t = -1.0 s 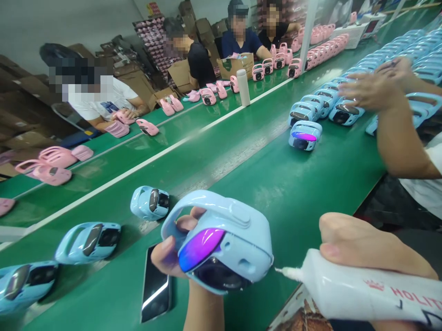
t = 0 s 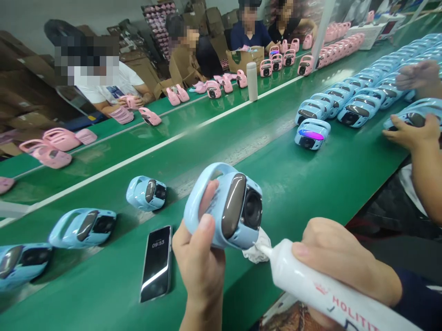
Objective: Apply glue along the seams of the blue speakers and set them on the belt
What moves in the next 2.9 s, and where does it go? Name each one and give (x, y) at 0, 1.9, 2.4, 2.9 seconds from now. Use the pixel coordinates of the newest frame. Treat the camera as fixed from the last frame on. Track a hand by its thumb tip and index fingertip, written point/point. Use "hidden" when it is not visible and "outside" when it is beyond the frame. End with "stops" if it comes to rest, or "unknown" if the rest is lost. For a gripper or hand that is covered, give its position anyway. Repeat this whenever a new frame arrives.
white glue tube: (331, 294) hidden hidden (383, 188)
blue speaker with handle: (227, 208) (213, 209) (223, 158) (226, 143)
left hand: (200, 214)/(210, 190) (194, 196)/(201, 183) unknown

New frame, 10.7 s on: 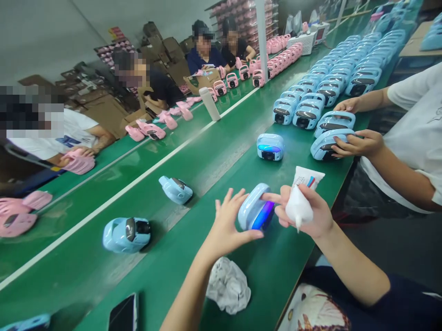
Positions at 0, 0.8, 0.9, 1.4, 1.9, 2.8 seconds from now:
white glue tube: (302, 198) (308, 296) outside outside outside outside
blue speaker with handle: (257, 209) (191, 285) (187, 292) (186, 301) (187, 294) (185, 283)
left hand: (259, 233)/(248, 197) (142, 282)/(179, 263) (132, 290)/(173, 271) (132, 297)/(174, 278) (138, 273)/(173, 268) (155, 296)/(181, 249)

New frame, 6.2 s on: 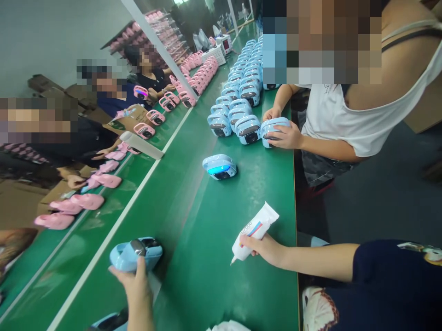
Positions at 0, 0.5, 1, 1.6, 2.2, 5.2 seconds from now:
white glue tube: (254, 233) (256, 233) (260, 230) (257, 229) (267, 225) hidden
blue speaker with handle: (220, 166) (220, 166) (220, 166) (220, 166) (220, 166) outside
left hand: (143, 256)/(119, 256) (158, 306)/(132, 308) (173, 303)/(168, 290) (173, 302)/(171, 288) (183, 296)/(174, 289) unknown
right hand: (237, 239)/(241, 247) (236, 242)/(243, 247) (241, 235)/(243, 240) (239, 237)/(241, 238) (246, 234)/(249, 238) unknown

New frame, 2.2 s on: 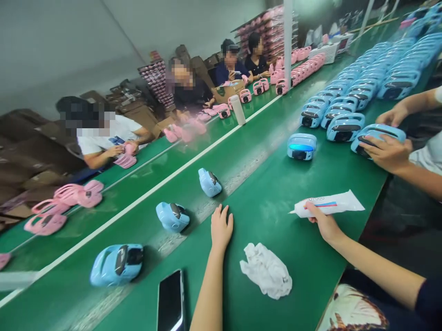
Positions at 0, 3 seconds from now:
white glue tube: (328, 204) (337, 315)
blue speaker with handle: (302, 146) (215, 277)
left hand: (231, 214)/(226, 207) (157, 290)/(180, 280)
right hand: (303, 201)/(302, 207) (276, 327)/(265, 275)

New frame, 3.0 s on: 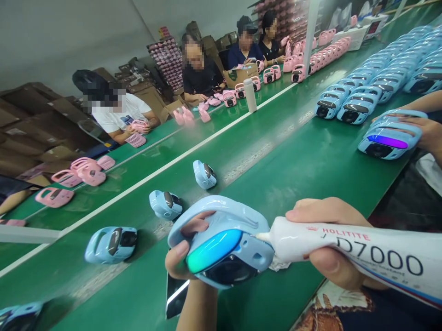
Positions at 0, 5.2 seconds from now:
blue speaker with handle: (222, 244) outside

